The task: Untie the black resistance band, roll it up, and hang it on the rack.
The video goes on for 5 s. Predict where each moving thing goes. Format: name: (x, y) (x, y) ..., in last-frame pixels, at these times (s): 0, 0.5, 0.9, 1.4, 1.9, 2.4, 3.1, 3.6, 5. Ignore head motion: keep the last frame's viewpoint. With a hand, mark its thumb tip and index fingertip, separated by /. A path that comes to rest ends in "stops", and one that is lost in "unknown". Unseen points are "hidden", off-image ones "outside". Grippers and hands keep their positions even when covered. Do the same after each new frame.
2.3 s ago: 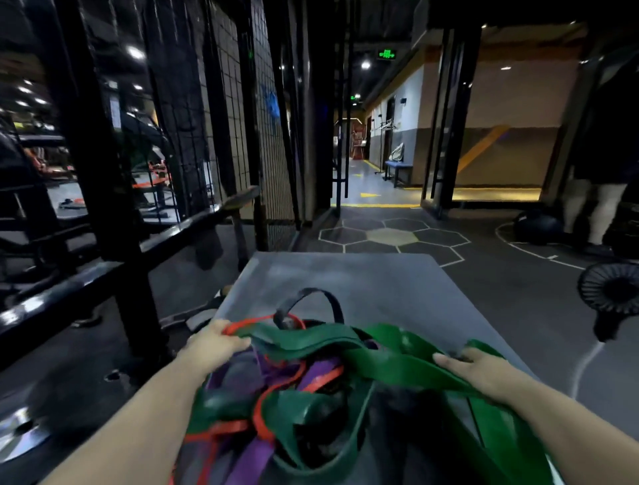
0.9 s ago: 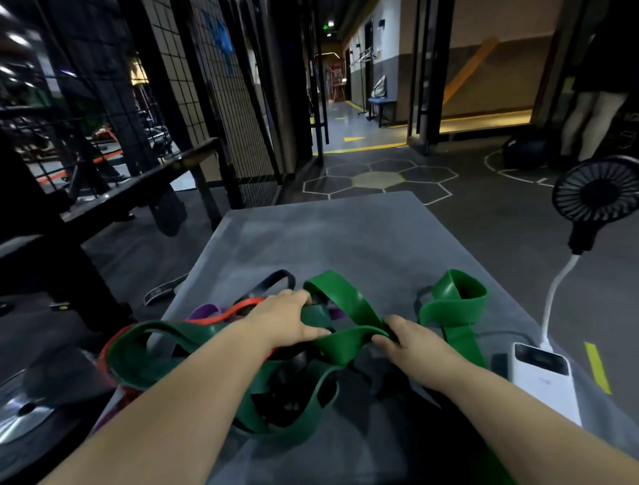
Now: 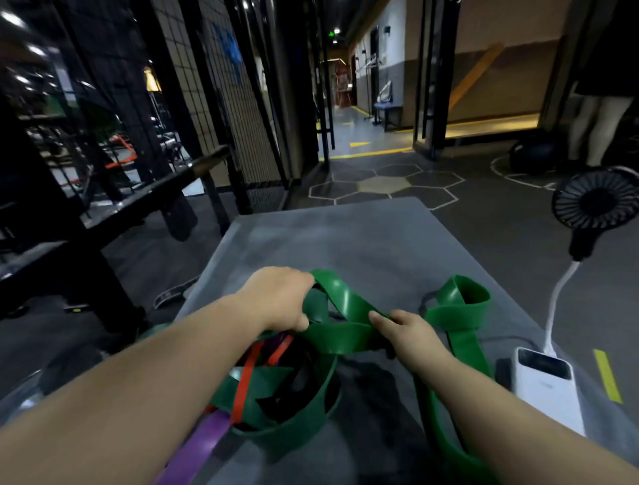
wide bright green resistance band: (384, 332) (363, 141) (377, 118) (378, 303) (377, 343) (371, 321) (383, 325) (382, 302) (420, 355)
tangle of dark green, purple and red bands: (270, 380) (252, 255) (254, 265) (262, 367) (270, 380) (266, 366) (263, 362) (251, 335) (267, 305)
black resistance band: (295, 390) (301, 246) (316, 131) (287, 291) (308, 334) (321, 317) (334, 345) (231, 338) (302, 269)
left hand: (306, 316)/(302, 292) (232, 66)/(235, 51) (223, 126)/(234, 106) (215, 317)/(226, 290) (273, 317)/(291, 302) (304, 329)/(315, 297) (323, 301)/(329, 295) (231, 128)/(237, 130) (250, 220)/(234, 212)
right hand: (367, 313)/(385, 338) (335, 172)/(348, 148) (353, 97)/(367, 109) (372, 264)/(388, 267) (351, 310)/(357, 304) (352, 272)/(355, 278) (377, 294)/(376, 310) (372, 277)/(371, 281) (418, 295)/(416, 282)

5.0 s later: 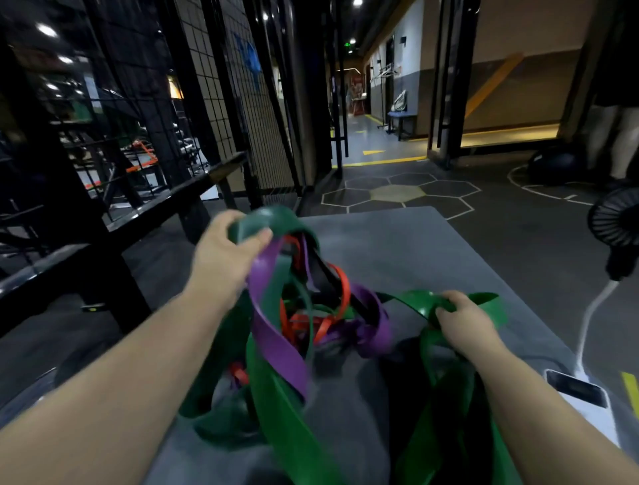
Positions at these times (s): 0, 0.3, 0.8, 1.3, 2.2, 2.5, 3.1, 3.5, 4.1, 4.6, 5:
wide bright green resistance band: (444, 375) (445, 367) (441, 381) (443, 369) (385, 408) (385, 408) (385, 408) (322, 432) (418, 455) (475, 470) (475, 434)
tangle of dark green, purple and red bands: (285, 315) (268, 320) (271, 343) (261, 350) (267, 354) (279, 342) (281, 346) (264, 345) (281, 352) (289, 358) (303, 367)
black resistance band: (321, 280) (297, 284) (294, 311) (271, 302) (286, 330) (331, 304) (382, 303) (315, 319) stops
left hand: (270, 228)/(256, 220) (224, 253)/(208, 251) (239, 330)/(214, 311) (145, 244)/(167, 259) (249, 344)/(231, 326) (164, 309)/(160, 298) (330, 392)/(311, 375) (331, 358)/(333, 353) (383, 437)/(375, 418) (408, 477)/(382, 457) (317, 389)/(330, 346)
right hand: (439, 309)/(437, 296) (443, 304)/(439, 289) (442, 316)/(434, 301) (465, 316)/(456, 298) (293, 408)/(324, 364) (376, 304)/(381, 304) (393, 321)/(415, 339) (327, 350)/(356, 363) (372, 347)/(379, 329) (412, 335)/(411, 326) (437, 289)/(440, 313)

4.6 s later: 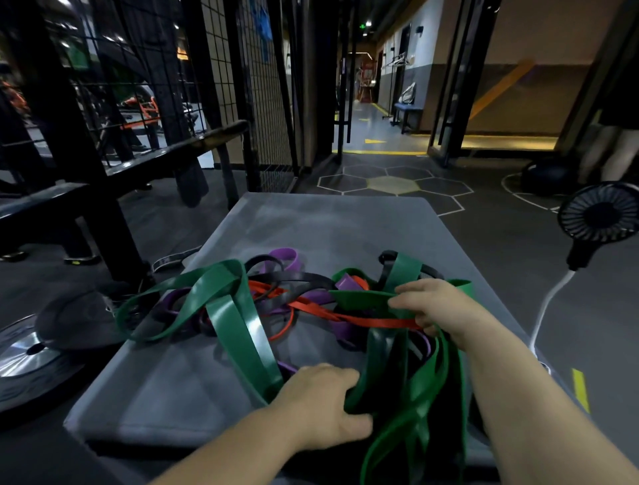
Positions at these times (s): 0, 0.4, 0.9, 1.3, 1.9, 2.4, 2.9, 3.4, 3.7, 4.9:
wide bright green resistance band: (424, 385) (430, 370) (444, 341) (448, 348) (425, 353) (432, 340) (458, 286) (472, 270) (457, 124) (423, 264)
tangle of dark green, purple and red bands: (275, 310) (286, 320) (270, 314) (257, 323) (253, 323) (245, 329) (289, 310) (300, 323) (260, 219) (234, 309)
black resistance band: (305, 283) (305, 283) (331, 339) (365, 309) (365, 309) (365, 309) (382, 247) (373, 220) (371, 50) (357, 255)
left hand: (369, 418)/(348, 402) (297, 339)/(313, 303) (184, 288)/(200, 265) (382, 339)/(369, 304) (310, 356)/(298, 346) (306, 345)/(334, 341) (326, 257)/(334, 260) (360, 225)/(365, 222) outside (302, 217)/(288, 196)
right hand: (388, 302)/(389, 295) (417, 264)/(417, 288) (469, 241)/(455, 267) (463, 270)/(460, 271) (393, 324)/(427, 293) (384, 310)/(403, 301) (430, 230)/(437, 230) (404, 216)/(410, 217) outside/(437, 36) (402, 220)/(417, 218)

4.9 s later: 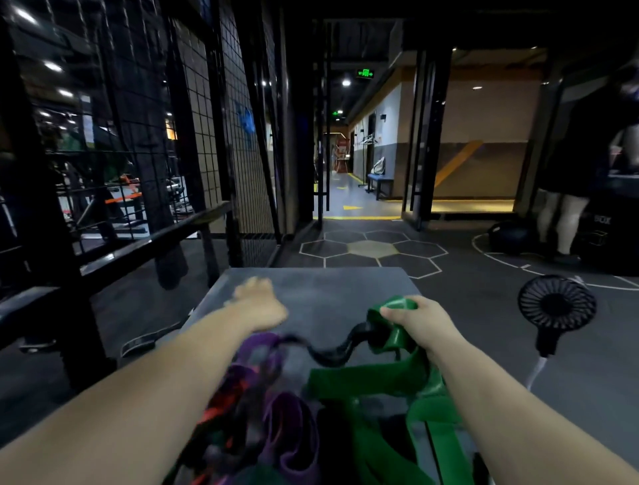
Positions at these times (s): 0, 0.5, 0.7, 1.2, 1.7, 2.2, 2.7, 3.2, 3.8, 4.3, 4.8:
wide bright green resistance band: (394, 380) (398, 396) (390, 390) (392, 399) (388, 432) (406, 427) outside outside outside outside outside
black resistance band: (334, 352) (344, 311) (339, 296) (345, 327) (367, 384) (283, 429) stops
left hand: (279, 309)/(266, 286) (361, 312)/(340, 321) (354, 290)/(334, 302) (335, 331)/(320, 334) (365, 412)/(348, 415) (320, 331)/(303, 302) outside outside outside outside outside
right hand: (377, 310)/(392, 305) (384, 312)/(395, 312) (378, 320)/(389, 322) (382, 333)/(390, 340) (375, 349)/(385, 365) (409, 317)/(402, 331) (433, 458)/(402, 443) outside outside outside outside

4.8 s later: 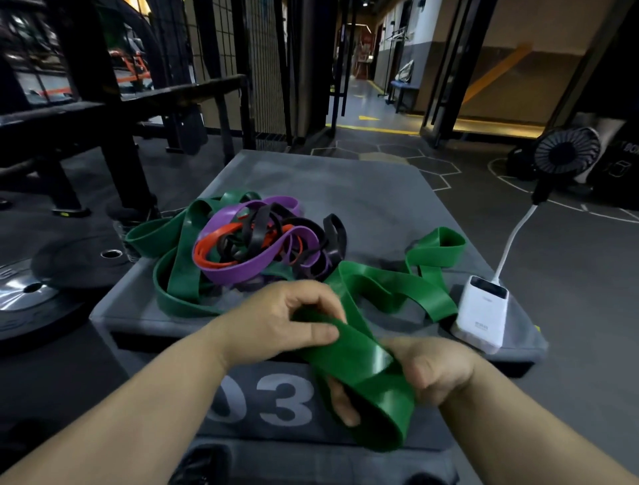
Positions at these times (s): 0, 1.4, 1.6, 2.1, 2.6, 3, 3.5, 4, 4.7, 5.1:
wide bright green resistance band: (364, 355) (462, 321) (472, 310) (471, 317) (370, 327) (398, 307) (393, 345) (341, 355) (362, 383) (367, 389)
left hand: (342, 331)/(344, 326) (350, 404)/(368, 360) (352, 374)/(351, 356) (348, 389)/(370, 355) (339, 284)/(312, 289) (345, 339)/(338, 303) (318, 296)/(309, 275) (308, 277)/(308, 302) (344, 335)/(361, 310) (345, 394)/(365, 327)
right hand: (382, 374)/(320, 383) (515, 245)/(483, 208) (534, 243)/(494, 190) (553, 243)/(524, 193) (348, 292)/(326, 280) (353, 269)/(368, 276) (377, 377)/(359, 351) (364, 381)/(313, 398) (368, 344)/(352, 370) (389, 365)/(367, 387)

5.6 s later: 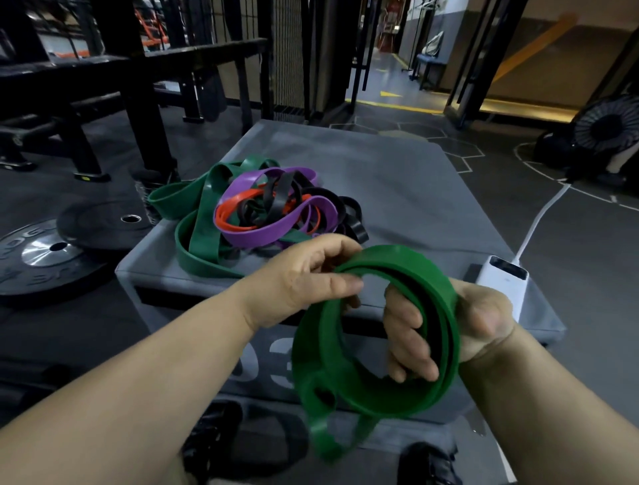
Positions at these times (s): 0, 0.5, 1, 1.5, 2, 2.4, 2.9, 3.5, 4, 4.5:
wide bright green resistance band: (384, 330) (418, 310) (480, 272) (473, 265) (415, 288) (402, 285) (387, 322) (407, 302) (390, 323) (394, 325)
left hand: (359, 286)/(371, 265) (388, 317)/(390, 309) (365, 320)/(373, 307) (368, 366)/(388, 332) (381, 313)/(385, 308) (366, 339)/(389, 291) (372, 283)/(340, 268) (368, 321)/(378, 288) (345, 266)/(354, 244) (354, 264)/(337, 250)
right hand: (423, 318)/(373, 317) (443, 245)/(404, 243) (517, 222)/(459, 164) (523, 223)/(511, 159) (393, 286)/(403, 206) (373, 263)/(387, 209) (361, 310)/(350, 283) (405, 247)/(394, 258) (384, 280)/(385, 308) (396, 328)/(359, 309)

